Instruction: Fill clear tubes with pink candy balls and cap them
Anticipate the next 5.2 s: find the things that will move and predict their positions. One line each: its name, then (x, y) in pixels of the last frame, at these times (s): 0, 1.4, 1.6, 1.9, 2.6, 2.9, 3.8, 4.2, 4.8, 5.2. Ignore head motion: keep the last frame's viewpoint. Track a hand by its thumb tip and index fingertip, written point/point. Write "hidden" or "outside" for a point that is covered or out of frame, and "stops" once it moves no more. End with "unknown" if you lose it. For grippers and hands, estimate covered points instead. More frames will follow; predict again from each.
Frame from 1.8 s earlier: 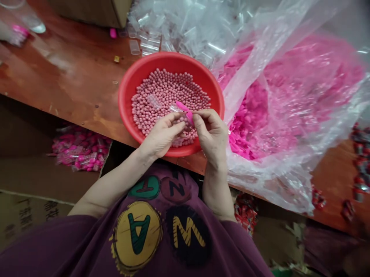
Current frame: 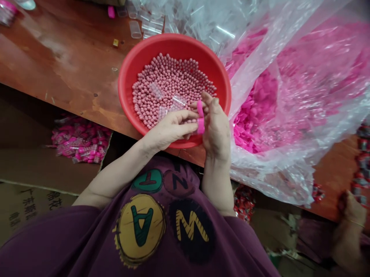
clear tube of pink candy: (193, 125) (105, 104) hidden hidden hidden hidden hidden hidden hidden hidden
pink flip cap: (201, 119) (100, 85) (51, 118) hidden hidden hidden hidden hidden hidden hidden
clear tube of pink candy: (179, 102) (179, 102) (179, 102) (179, 99) (194, 99) (205, 99) (187, 114) (189, 116) (188, 109) (184, 104)
left hand: (205, 126)/(205, 122) (127, 92)/(133, 85) (84, 86)/(95, 80) (143, 89)/(150, 88) (185, 103)/(190, 105) (202, 111)/(207, 110) (185, 105)/(188, 104) (192, 100)/(191, 107) (186, 112)/(188, 103) (186, 113)/(190, 98)
right hand: (215, 100)/(196, 91) (191, 105)/(190, 99) (184, 103)/(182, 100) (184, 104)/(181, 99) (248, 107)/(245, 103) (248, 113)/(243, 109) (207, 120)/(199, 108) (238, 129)/(235, 131) (234, 123)/(236, 124) (265, 116)/(259, 111)

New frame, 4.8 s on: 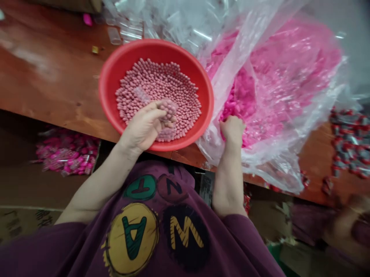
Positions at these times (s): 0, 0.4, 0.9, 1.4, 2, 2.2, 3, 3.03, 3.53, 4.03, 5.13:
clear tube of pink candy: (168, 111) (164, 107) (164, 108) (163, 111) (164, 110) (161, 111) (164, 115) (164, 115) (158, 117) hidden hidden
pink flip cap: hidden hidden (175, 99) (175, 105) (169, 100) (166, 102) (170, 106) (169, 106) (160, 108) hidden hidden
left hand: (169, 113)/(169, 105) (168, 115)/(170, 100) (165, 104)/(171, 102) (166, 105)/(170, 104) (169, 104)/(171, 102) (166, 104)/(167, 104) (177, 107)/(171, 108) (177, 107)/(171, 108) (168, 104)/(166, 103) unknown
right hand: (220, 120)/(222, 121) (245, 111)/(240, 107) (176, 101)/(172, 93) (175, 106)/(171, 100) (171, 100)/(166, 98) (172, 105)/(162, 100) (162, 123)/(164, 101) (162, 122)/(165, 101) (154, 124)/(158, 102) (164, 118)/(162, 115) (221, 115)/(218, 114)

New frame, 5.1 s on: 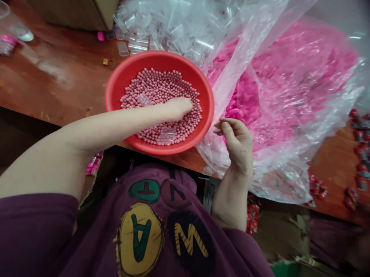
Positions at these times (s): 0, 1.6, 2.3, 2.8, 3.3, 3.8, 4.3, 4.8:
pink flip cap: hidden hidden (181, 110) (180, 116) (181, 117) (182, 118) (178, 111) (174, 108)
left hand: (180, 111)/(183, 113) (171, 124)/(173, 107) (168, 112)/(174, 112) (170, 119)/(174, 116) (172, 123)/(174, 123) (173, 121)/(177, 113) (172, 121)/(174, 110) (173, 114)/(171, 109)
right hand: (221, 121)/(219, 119) (237, 125)/(232, 121) (179, 115)/(174, 109) (181, 120)/(175, 115) (182, 121)/(176, 117) (185, 123)/(179, 118) (179, 114)/(175, 109) (173, 111)/(169, 108)

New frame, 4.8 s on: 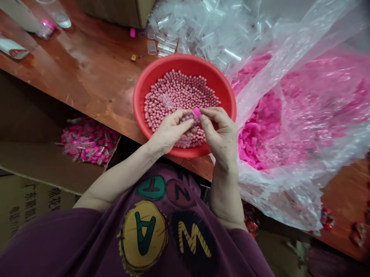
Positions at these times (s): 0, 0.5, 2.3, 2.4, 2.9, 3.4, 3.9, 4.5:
clear tube of pink candy: (190, 119) (189, 120) (123, 102) stops
pink flip cap: (197, 113) (193, 113) (126, 95) stops
clear tube of pink candy: hidden hidden (189, 113) (193, 113) (202, 121) (206, 112) (193, 113) (218, 116)
left hand: (197, 120)/(196, 115) (195, 113)/(194, 111) (185, 113)/(189, 114) (186, 114)/(190, 115) (195, 125)/(196, 124) (204, 122)/(211, 110) (190, 115)/(192, 114) (212, 125)/(215, 125)
right hand: (200, 116)/(196, 113) (197, 124)/(196, 106) (186, 116)/(185, 107) (190, 116)/(192, 104) (238, 128)/(237, 126) (208, 123)/(205, 114) (248, 128)/(242, 123) (245, 135)/(249, 143)

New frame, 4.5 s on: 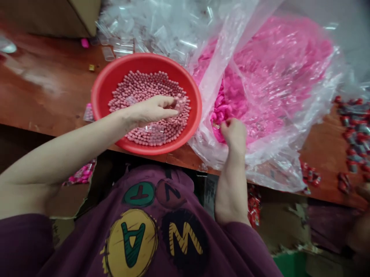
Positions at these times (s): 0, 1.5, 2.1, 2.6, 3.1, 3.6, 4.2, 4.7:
clear tube of pink candy: (180, 104) (161, 117) (161, 116) (159, 118) (161, 120) (158, 121) (158, 122) (160, 124)
pink flip cap: hidden (157, 106) (158, 104) (159, 107) (164, 110) (162, 112) (164, 111) (165, 112)
left hand: (177, 114)/(180, 113) (159, 115)/(161, 112) (159, 113)/(161, 112) (160, 113)/(161, 116) (165, 120)/(167, 120) (166, 117)/(164, 117) (160, 109)/(159, 114) (163, 108)/(160, 117)
right hand: (219, 116)/(225, 123) (164, 111)/(159, 107) (162, 108)/(160, 106) (163, 114)/(157, 115) (165, 118)/(160, 111) (165, 121)/(157, 117) (152, 132)/(157, 100) (152, 131)/(158, 103)

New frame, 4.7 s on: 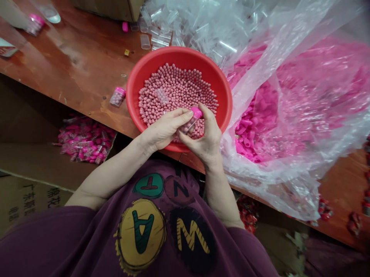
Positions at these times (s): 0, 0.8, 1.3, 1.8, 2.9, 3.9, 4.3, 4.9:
clear tube of pink candy: (188, 124) (129, 100) (96, 86) stops
pink flip cap: (196, 113) (129, 91) (91, 79) stops
clear tube of pink candy: hidden (179, 124) (185, 113) hidden (192, 120) (190, 122) (189, 120) (192, 128)
pink flip cap: hidden hidden hidden hidden (244, 113) (193, 110) (193, 112) (198, 122)
left hand: (199, 109)/(193, 117) (129, 75)/(123, 59) (180, 113)/(182, 114) (198, 126)/(200, 127) (194, 123)/(198, 119) (199, 120)/(198, 121) (196, 121)/(198, 123) (208, 132)/(198, 133)
right hand: (179, 130)/(198, 103) (180, 127)/(183, 126) (199, 115)/(204, 104) (256, 142)/(251, 141) (239, 121)/(245, 118) (201, 116)/(198, 113) (198, 120)/(193, 111) (208, 110)/(191, 108)

